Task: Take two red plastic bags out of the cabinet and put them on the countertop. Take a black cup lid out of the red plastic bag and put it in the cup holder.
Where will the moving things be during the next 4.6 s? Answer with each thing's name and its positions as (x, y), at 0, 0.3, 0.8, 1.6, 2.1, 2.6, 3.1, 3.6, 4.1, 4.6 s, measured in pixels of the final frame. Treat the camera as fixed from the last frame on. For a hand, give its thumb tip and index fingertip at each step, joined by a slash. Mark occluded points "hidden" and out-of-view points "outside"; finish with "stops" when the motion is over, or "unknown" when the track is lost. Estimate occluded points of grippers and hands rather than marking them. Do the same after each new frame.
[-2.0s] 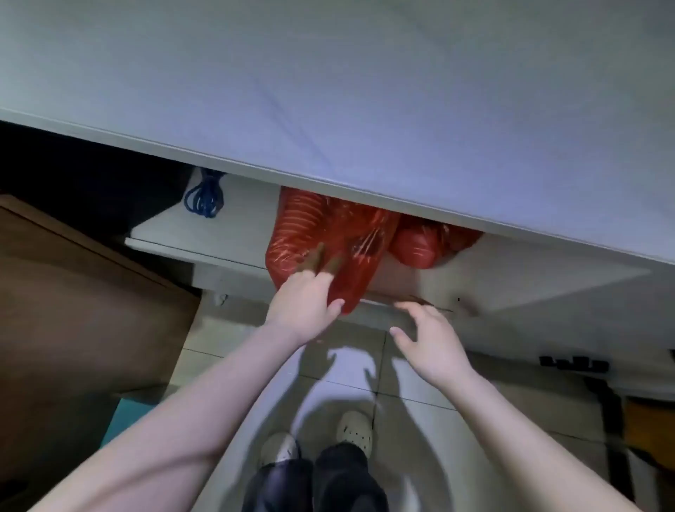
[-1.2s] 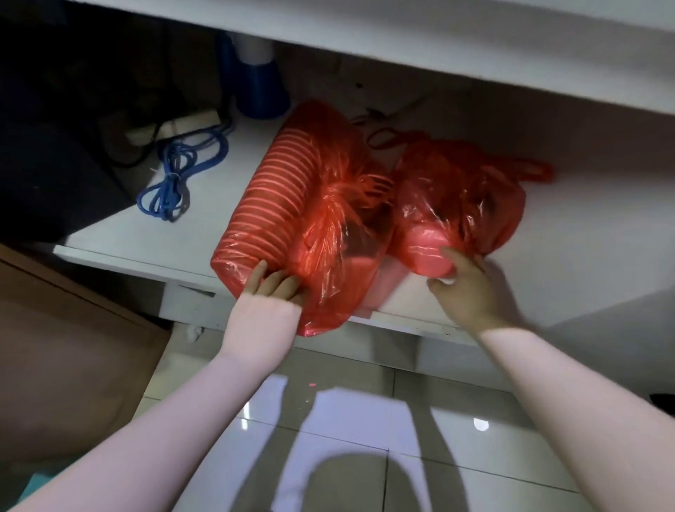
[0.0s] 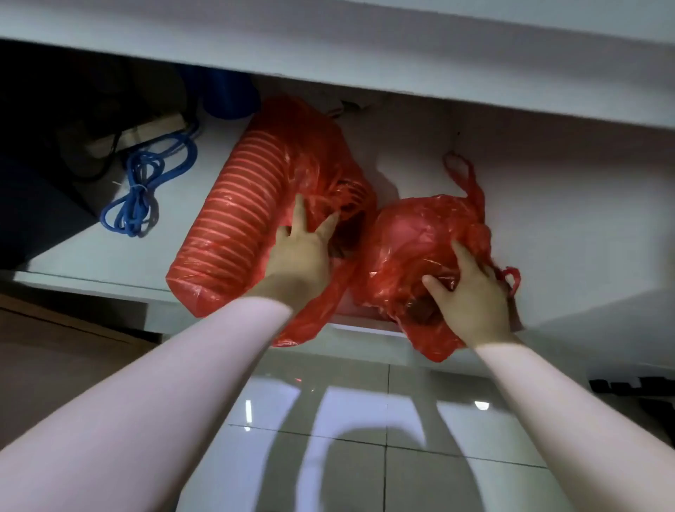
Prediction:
large red plastic bag of cups: (276, 216) (270, 230) (281, 296) outside hidden hidden hidden outside outside outside
small red plastic bag: (424, 264) (420, 273) (440, 339) hidden hidden hidden hidden hidden outside outside
left hand: (333, 256)/(335, 213) (312, 248)/(321, 245) (266, 263)/(288, 252) unknown
right hand: (426, 275)/(453, 239) (439, 279)/(446, 268) (451, 294)/(447, 292) unknown

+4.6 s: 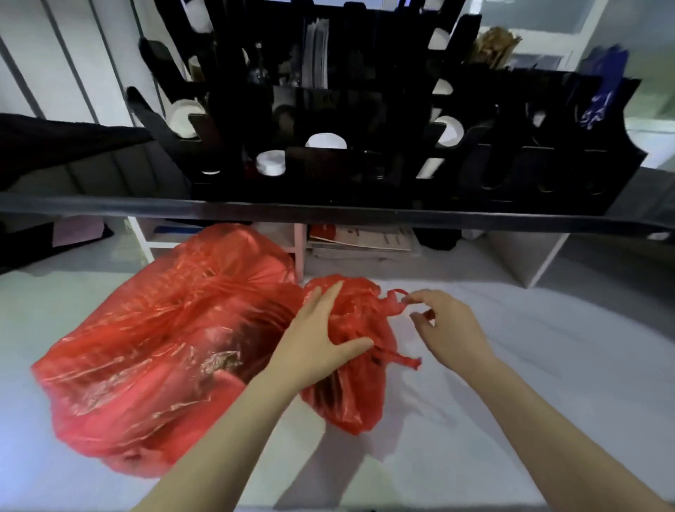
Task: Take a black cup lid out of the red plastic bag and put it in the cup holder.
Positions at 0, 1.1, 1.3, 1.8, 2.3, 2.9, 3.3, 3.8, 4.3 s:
small red plastic bag: (350, 354) (444, 382) (444, 391) (453, 351) (468, 368) (441, 372) (483, 398) (460, 402) (465, 404)
left hand: (371, 342)/(341, 278) (435, 331)/(440, 309) (453, 348)/(454, 336) (354, 309)/(355, 298) (435, 347)/(433, 312) (348, 325)/(347, 330) (409, 337)/(447, 328) (401, 379)/(429, 331) (414, 414)/(440, 340)
right hand: (418, 315)/(400, 299) (477, 334)/(483, 323) (492, 346)/(496, 344) (561, 307)/(540, 291) (509, 317)/(496, 293) (569, 325)/(548, 309) (523, 333)/(509, 307) (496, 362)/(485, 349) (492, 344)/(482, 333)

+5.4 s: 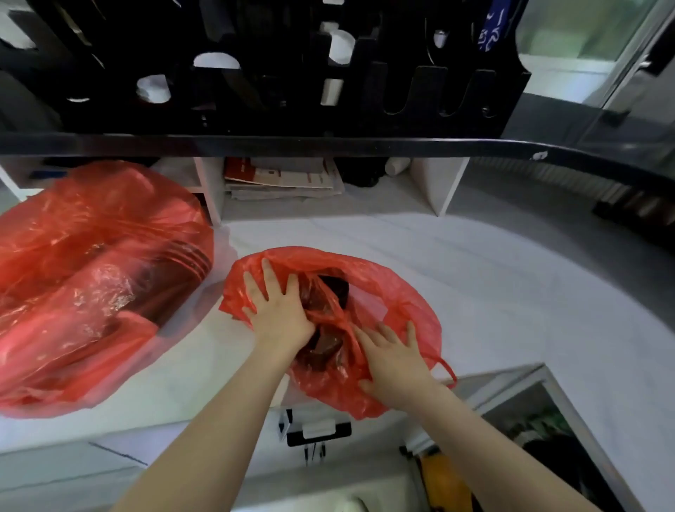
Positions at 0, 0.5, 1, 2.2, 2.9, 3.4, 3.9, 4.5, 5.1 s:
small red plastic bag: (337, 327) (344, 289) (368, 267) (345, 277) (346, 275) (342, 280) stops
stack of black cup lids: hidden hidden hidden (348, 270) (348, 279) (368, 227) (368, 197) (345, 186) (362, 182)
left hand: (310, 314)/(294, 268) (332, 282)/(295, 241) (347, 257)/(327, 237) (327, 291)/(303, 261) (321, 248)/(334, 226) (310, 220)/(322, 208) (373, 197)/(354, 171) (351, 189)/(335, 170) (344, 184)/(367, 189)
right hand: (357, 377)/(349, 315) (385, 296)/(368, 269) (385, 219)/(374, 218) (362, 304)/(364, 288) (351, 286)/(349, 257) (379, 241)/(372, 213) (360, 223)/(369, 176) (348, 209)/(350, 178) (355, 209)/(367, 150)

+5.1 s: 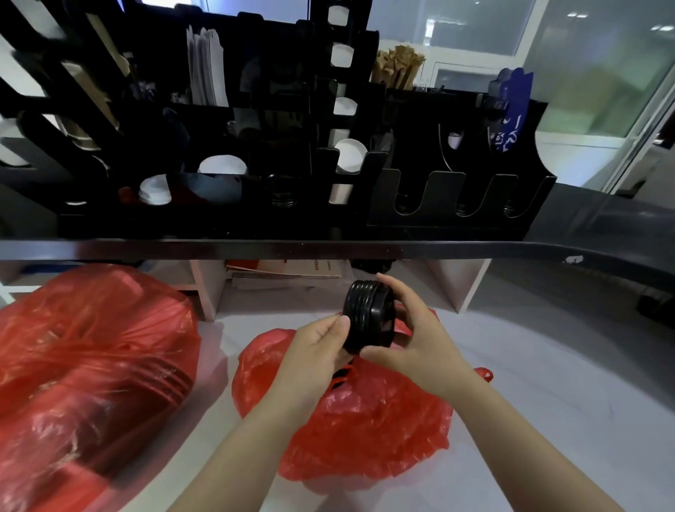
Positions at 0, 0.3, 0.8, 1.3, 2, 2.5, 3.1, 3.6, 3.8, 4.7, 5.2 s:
small red plastic bag: (346, 406) (346, 406) (346, 406) (346, 406) (346, 406) (346, 406) (346, 406) (346, 406) (346, 406) (346, 386) (344, 383)
stack of black cup lids: (369, 316) (391, 298) (472, 231) (551, 154) (518, 162) (506, 191) (510, 197) (513, 202) stops
stack of black cup lids: (341, 377) (341, 377) (341, 377) (341, 377) (341, 377) (341, 377) (341, 377) (341, 377) (341, 377) (341, 377) (316, 351)
left hand: (347, 316)/(375, 323) (388, 305)/(397, 302) (469, 241)/(460, 213) (466, 202)/(464, 155) (459, 208)/(457, 157) (456, 209)/(456, 159) (458, 208)/(456, 157) (426, 277)/(430, 241) (396, 309)/(403, 280) (302, 384)/(280, 323) (301, 382)/(274, 321)
right hand: (360, 352)/(376, 275) (379, 334)/(393, 263) (452, 256)/(486, 193) (527, 180)/(566, 123) (513, 184)/(515, 135) (502, 206)/(499, 163) (503, 214)/(507, 160) (480, 272)/(465, 240) (441, 321)/(426, 294) (341, 359)/(334, 325) (319, 374)/(316, 315)

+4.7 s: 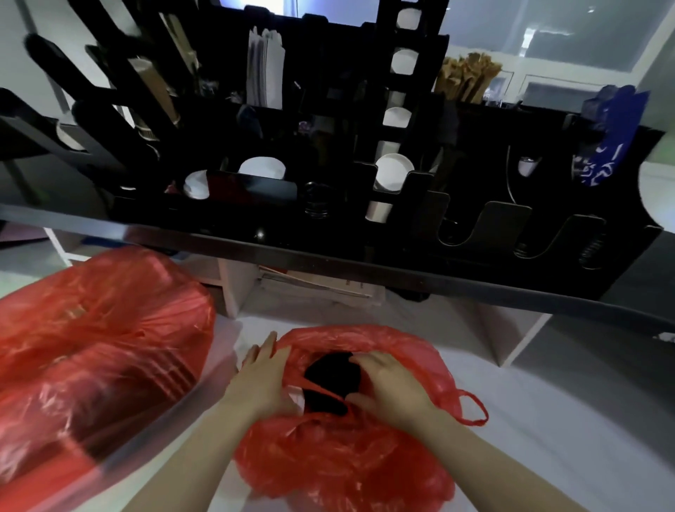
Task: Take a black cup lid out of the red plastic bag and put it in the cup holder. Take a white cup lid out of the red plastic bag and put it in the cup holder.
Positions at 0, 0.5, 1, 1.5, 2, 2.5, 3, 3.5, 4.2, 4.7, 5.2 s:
small red plastic bag: (350, 420) (349, 414) (350, 419) (353, 411) (413, 366) stops
stack of black cup lids: (332, 382) (326, 375) (335, 384) (356, 364) (364, 359) (510, 300) (666, 201) (604, 199) (603, 210) (625, 211) (625, 211)
left hand: (300, 410)/(292, 338) (300, 407)/(288, 333) (301, 408)/(284, 335) (307, 415)/(299, 339) (328, 350)/(342, 317) (444, 309)/(461, 276) (526, 242)/(534, 171) (513, 260)/(525, 185) (514, 257)/(523, 186) (447, 296)/(451, 231) (323, 397)/(319, 373)
right hand: (347, 393)/(348, 353) (322, 402)/(332, 337) (331, 413)/(329, 353) (357, 386)/(351, 330) (373, 392)/(374, 321) (506, 333)/(553, 267) (650, 239)/outside (609, 231)/(637, 161) (603, 242)/(629, 174) (507, 281)/(505, 234) (393, 375)/(379, 358)

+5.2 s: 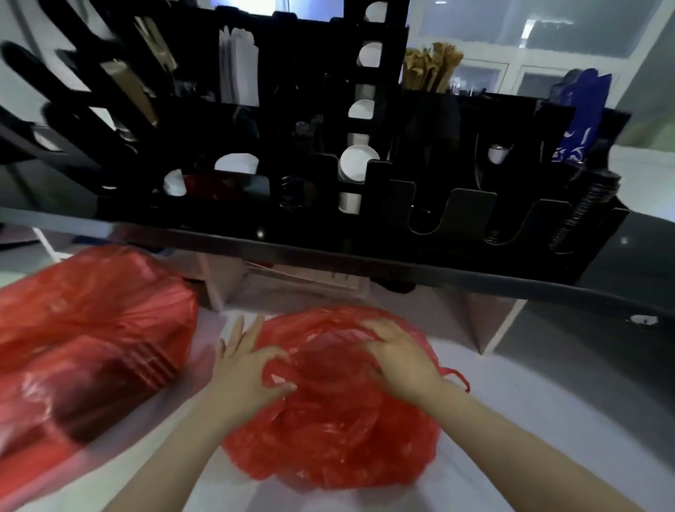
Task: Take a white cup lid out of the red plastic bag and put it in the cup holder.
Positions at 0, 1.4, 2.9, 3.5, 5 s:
small red plastic bag: (335, 399) (334, 394) (338, 384) (323, 386) (341, 399)
stack of white cup lids: hidden hidden (415, 349) (400, 388) (403, 395)
left hand: (296, 383)/(292, 361) (247, 385)/(257, 356) (292, 352)/(300, 340) (303, 379)/(283, 316) (312, 361)/(301, 302)
right hand: (365, 362)/(352, 346) (284, 396)/(282, 383) (430, 377)/(432, 349) (404, 397)/(398, 368) (392, 338)/(412, 321)

